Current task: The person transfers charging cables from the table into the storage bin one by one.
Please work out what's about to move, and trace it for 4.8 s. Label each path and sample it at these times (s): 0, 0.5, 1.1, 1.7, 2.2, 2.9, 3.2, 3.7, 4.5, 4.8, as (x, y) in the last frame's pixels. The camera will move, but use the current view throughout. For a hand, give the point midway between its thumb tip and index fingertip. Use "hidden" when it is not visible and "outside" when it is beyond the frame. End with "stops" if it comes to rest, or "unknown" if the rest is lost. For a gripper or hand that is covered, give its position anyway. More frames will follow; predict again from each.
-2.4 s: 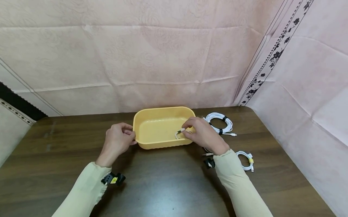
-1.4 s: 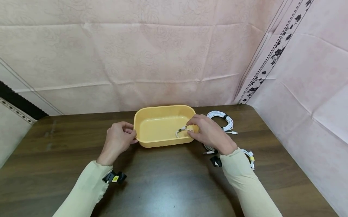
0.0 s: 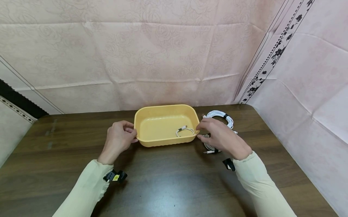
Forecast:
right hand: (196, 134) (200, 135) (205, 137) (209, 139) (213, 141) (217, 144) (219, 145) (222, 147) (228, 152) (230, 153)

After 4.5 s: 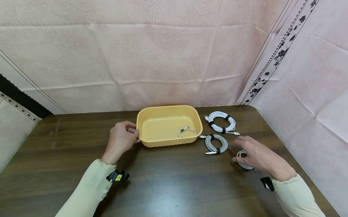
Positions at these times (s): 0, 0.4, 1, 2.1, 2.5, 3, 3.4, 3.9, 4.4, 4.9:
right hand: (230, 153) (232, 154) (237, 152) (247, 155) (253, 158) (254, 160) (254, 160) (255, 160) (257, 159) (257, 157)

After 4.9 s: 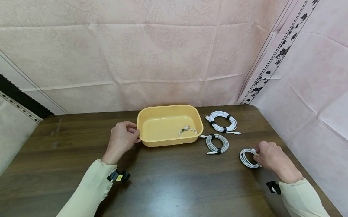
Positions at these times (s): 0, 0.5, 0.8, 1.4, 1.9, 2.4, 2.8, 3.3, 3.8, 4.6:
white coiled cable with yellow tie: (250, 159) (249, 156) (249, 156) (247, 154) (245, 152) (243, 150) (243, 148) (240, 146) (239, 145) (236, 143)
right hand: (258, 157) (258, 156) (257, 155) (255, 154) (252, 151) (250, 149) (249, 147) (246, 145) (245, 145) (242, 142)

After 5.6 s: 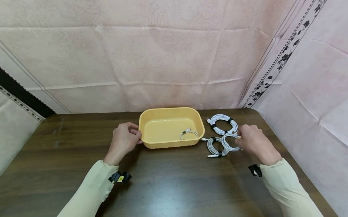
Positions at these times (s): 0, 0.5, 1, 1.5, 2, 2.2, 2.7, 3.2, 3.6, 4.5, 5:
white coiled cable with yellow tie: (231, 142) (229, 140) (227, 138) (225, 136) (224, 135) (222, 134) (221, 133) (220, 131) (218, 130) (214, 127) (212, 126)
right hand: (241, 140) (239, 139) (237, 138) (234, 136) (233, 135) (233, 134) (232, 132) (229, 131) (228, 130) (224, 127) (222, 126)

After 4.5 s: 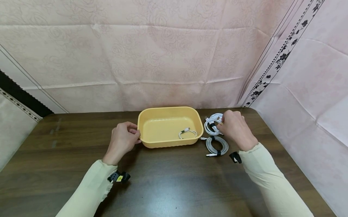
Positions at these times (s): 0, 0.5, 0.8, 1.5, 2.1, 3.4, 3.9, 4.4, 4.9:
white coiled cable with yellow tie: (213, 127) (210, 125) (209, 125) (206, 123) (204, 123) (199, 121) (198, 120) (195, 119) (193, 119)
right hand: (223, 126) (220, 125) (219, 125) (217, 124) (213, 123) (208, 121) (206, 120) (203, 118) (200, 118)

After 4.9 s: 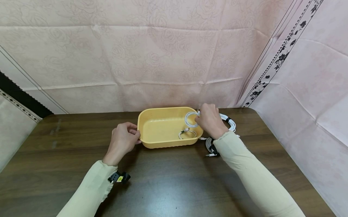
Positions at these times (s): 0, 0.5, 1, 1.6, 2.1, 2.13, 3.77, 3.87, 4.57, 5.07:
white coiled cable with yellow tie: (192, 119) (190, 119) (188, 121) (187, 122) (185, 122) (185, 122) (182, 123) stops
right hand: (200, 118) (198, 118) (195, 118) (194, 119) (192, 120) (191, 120) (187, 118) stops

